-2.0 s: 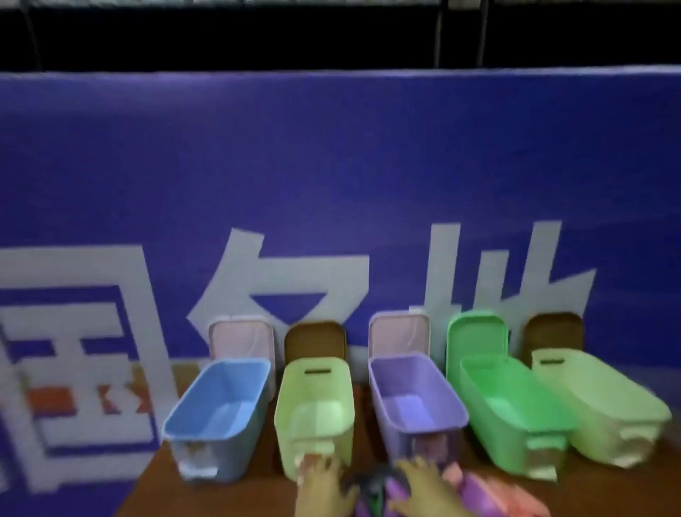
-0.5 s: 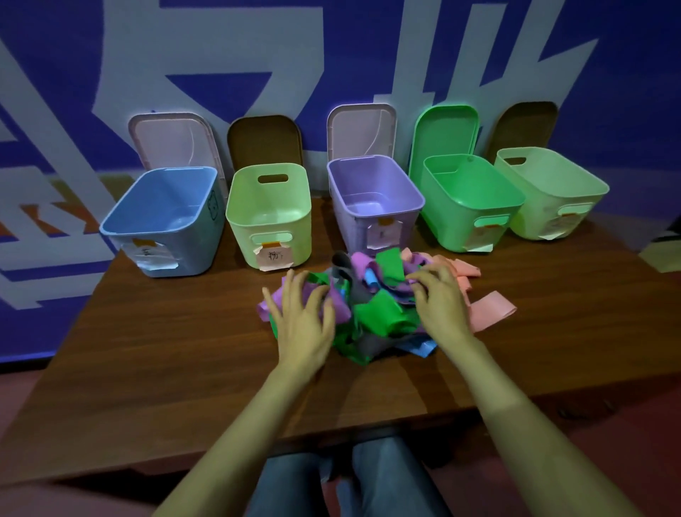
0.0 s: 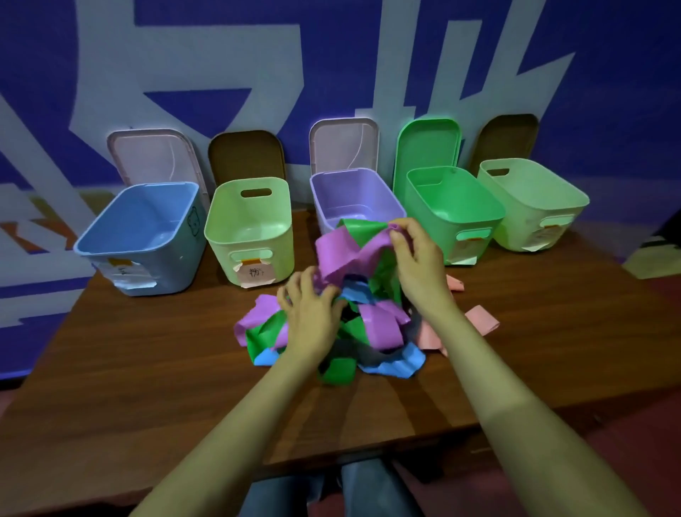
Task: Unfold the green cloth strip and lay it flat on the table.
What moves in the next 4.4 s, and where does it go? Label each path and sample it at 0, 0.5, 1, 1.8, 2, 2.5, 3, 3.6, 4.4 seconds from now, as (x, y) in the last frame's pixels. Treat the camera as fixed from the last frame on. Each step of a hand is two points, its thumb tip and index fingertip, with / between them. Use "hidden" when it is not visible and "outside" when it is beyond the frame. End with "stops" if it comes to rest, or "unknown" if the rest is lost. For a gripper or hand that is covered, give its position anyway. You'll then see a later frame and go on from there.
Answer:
green cloth strip: (378, 250) (382, 238) (395, 220) (352, 237) (336, 207) (330, 240) (323, 238) (298, 194) (321, 250)
purple cloth strip: (351, 254) (369, 245) (353, 220) (338, 226) (350, 240) (359, 250) (356, 230) (356, 232) (355, 252)
left hand: (340, 301)/(331, 295) (369, 299)/(351, 290) (347, 173)/(346, 164) (329, 202)/(329, 204) (278, 172)/(285, 179) (308, 199)/(308, 213) (299, 238)/(296, 229) (269, 163)/(271, 161) (318, 230)/(313, 227)
right hand: (395, 233)/(385, 230) (395, 214)/(391, 212) (382, 132)/(372, 130) (385, 169)/(368, 166) (399, 207)/(387, 205) (363, 208)/(357, 202) (391, 172)/(379, 166) (393, 224)/(395, 231) (382, 196)/(376, 198)

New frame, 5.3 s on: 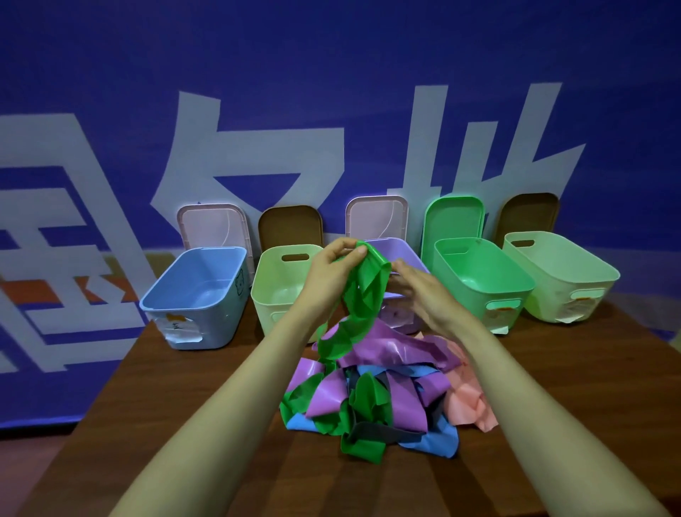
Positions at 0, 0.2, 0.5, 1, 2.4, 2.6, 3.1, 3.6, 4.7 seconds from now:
green cloth strip: (362, 296) (373, 291) (374, 292) (357, 309) (337, 288) (346, 287) (331, 301) (348, 273) (224, 358)
left hand: (366, 249)/(368, 251) (354, 263)/(355, 264) (353, 317)/(345, 311) (328, 282)/(323, 283) (316, 256)/(319, 263) (317, 266)/(314, 273) (341, 266)/(344, 249) (351, 297)/(333, 279) (238, 367)/(234, 350)
right hand: (388, 267)/(371, 271) (390, 258)/(386, 256) (416, 242)/(404, 238) (399, 283)/(387, 271) (363, 244)/(394, 277) (378, 244)/(380, 268) (349, 261)/(353, 262) (346, 197)/(345, 194) (289, 293)/(282, 290)

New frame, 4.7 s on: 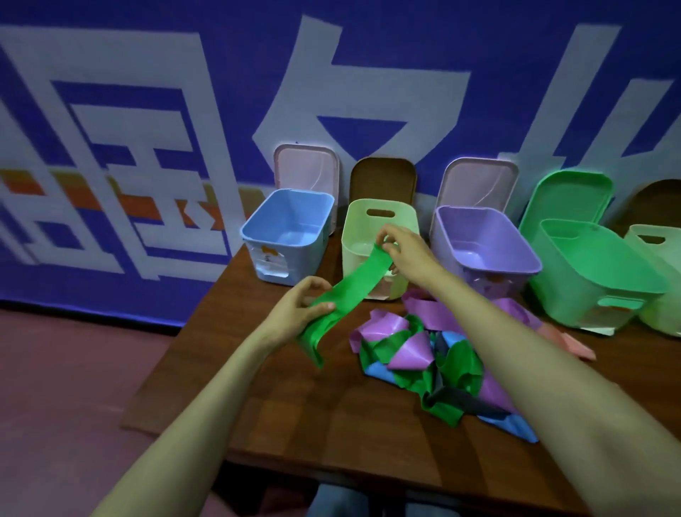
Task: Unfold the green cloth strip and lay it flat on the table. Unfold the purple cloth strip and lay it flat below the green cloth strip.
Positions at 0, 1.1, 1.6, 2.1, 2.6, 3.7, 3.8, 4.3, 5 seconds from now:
green cloth strip: (349, 295) (308, 306) (309, 302) (302, 301) (321, 308) stops
purple cloth strip: (436, 312) (436, 312) (436, 312) (436, 312) (453, 313) (569, 257) (597, 254) (540, 261) (497, 279)
left hand: (335, 308)/(331, 291) (259, 309)/(263, 310) (262, 310)/(267, 298) (299, 316)/(290, 309) (409, 331)/(406, 306) (459, 235)/(451, 245) (477, 245)/(472, 247) (514, 282)/(489, 266) (413, 259)/(418, 245)
right hand: (387, 247)/(379, 243) (371, 325)/(365, 311) (365, 320)/(370, 309) (350, 308)/(365, 320) (454, 326)/(456, 304) (577, 201)/(566, 206) (564, 205)/(558, 210) (538, 229)/(537, 230) (509, 262)/(548, 277)

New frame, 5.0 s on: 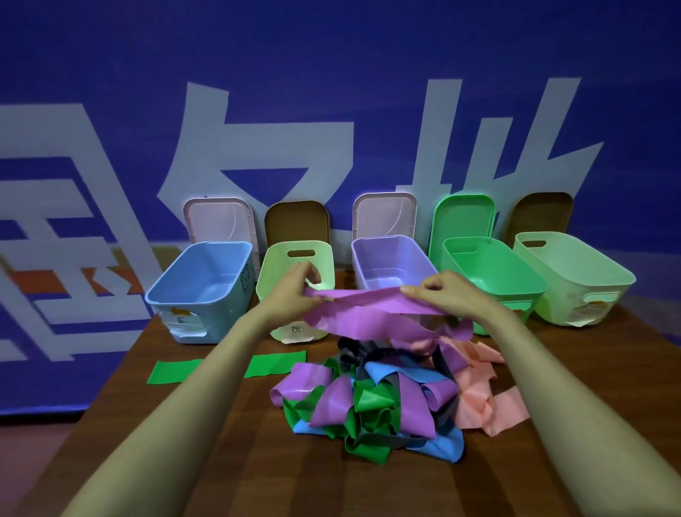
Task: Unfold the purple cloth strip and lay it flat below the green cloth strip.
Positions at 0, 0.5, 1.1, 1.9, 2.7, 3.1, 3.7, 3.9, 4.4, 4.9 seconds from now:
purple cloth strip: (375, 312) (383, 302) (362, 320) (373, 314) (378, 299) (385, 278) (375, 291) (376, 290) (361, 291) (328, 314)
left hand: (319, 298)/(321, 284) (329, 288)/(327, 301) (364, 279)/(364, 290) (368, 280)/(348, 257) (385, 284)/(366, 270) (365, 323)/(359, 318) (335, 322)/(335, 311) (332, 304)/(326, 312) (324, 326)/(313, 308) (275, 342)/(275, 339)
right hand: (401, 289)/(436, 298) (418, 270)/(438, 289) (375, 302)/(365, 284) (390, 246)/(400, 250) (387, 241)/(382, 243) (409, 200)/(403, 202) (426, 231)/(423, 237) (431, 227)/(427, 233) (423, 220)/(419, 224) (378, 253)/(373, 254)

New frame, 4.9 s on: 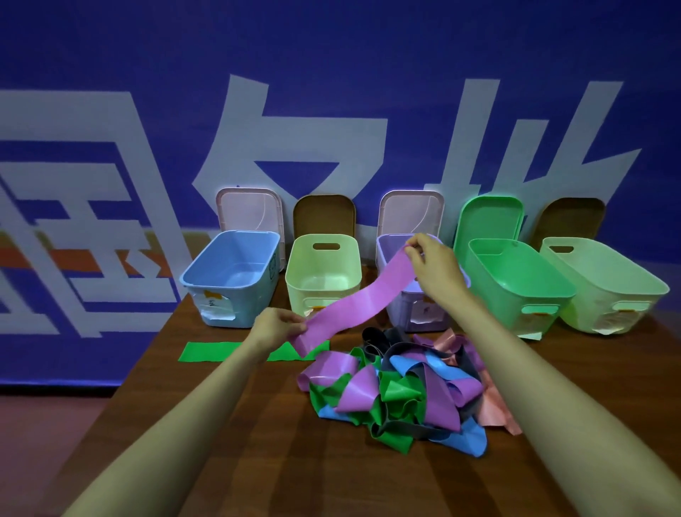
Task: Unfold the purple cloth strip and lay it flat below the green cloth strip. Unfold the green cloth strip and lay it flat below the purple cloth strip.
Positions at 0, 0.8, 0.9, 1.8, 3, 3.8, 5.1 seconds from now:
purple cloth strip: (358, 305) (275, 349) (261, 357) (253, 383) (252, 378) (245, 377) (245, 377)
green cloth strip: (401, 394) (401, 394) (401, 394) (401, 394) (401, 394) (401, 394) (479, 341)
left hand: (304, 329)/(303, 326) (217, 373)/(211, 374) (199, 371)/(190, 372) (186, 373)/(170, 367) (241, 368)/(225, 362) (379, 376)/(386, 368) (410, 381)/(399, 360)
right hand: (410, 247)/(405, 249) (332, 293)/(331, 295) (319, 315)/(318, 312) (325, 370)/(327, 366) (307, 365)/(306, 367) (452, 376)/(452, 373) (491, 315)/(480, 310)

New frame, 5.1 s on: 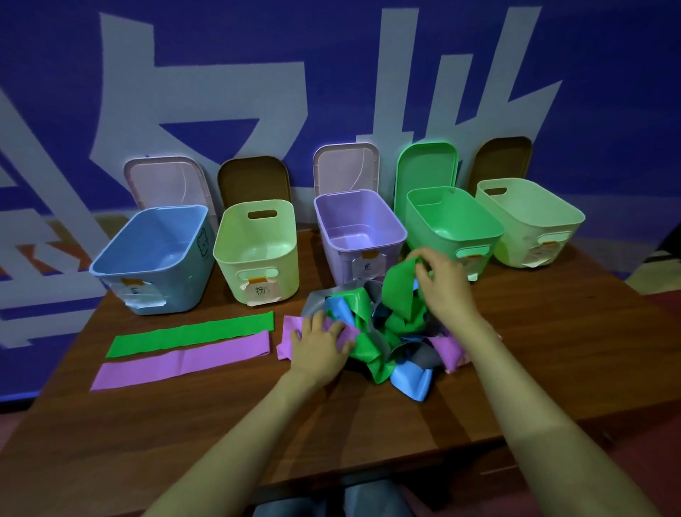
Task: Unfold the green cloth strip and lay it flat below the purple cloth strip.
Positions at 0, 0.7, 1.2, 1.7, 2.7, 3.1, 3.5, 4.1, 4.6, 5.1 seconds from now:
green cloth strip: (402, 290) (342, 264) (327, 301) (328, 269) (318, 286) (319, 290) (317, 293) (350, 292) (347, 312) (342, 305)
dark gray cloth strip: (325, 302) (363, 278) (387, 306) (369, 306) (363, 317) (357, 308) (355, 317) (349, 318) (331, 299) (326, 290)
left hand: (351, 338)/(341, 319) (331, 268)/(328, 260) (314, 306)/(298, 299) (336, 281)/(324, 278) (330, 277)/(324, 271) (305, 279)/(297, 290) (281, 293)/(286, 275) (333, 286)/(326, 293) (300, 292)/(295, 296) (269, 285)/(274, 294)
right hand: (420, 263)/(410, 259) (392, 247)/(392, 221) (341, 332)/(354, 295) (345, 265)/(357, 230) (335, 268)/(330, 265) (369, 261)/(363, 261) (352, 280)/(357, 277) (355, 279)/(352, 269) (367, 300)/(371, 298) (385, 248)/(376, 249)

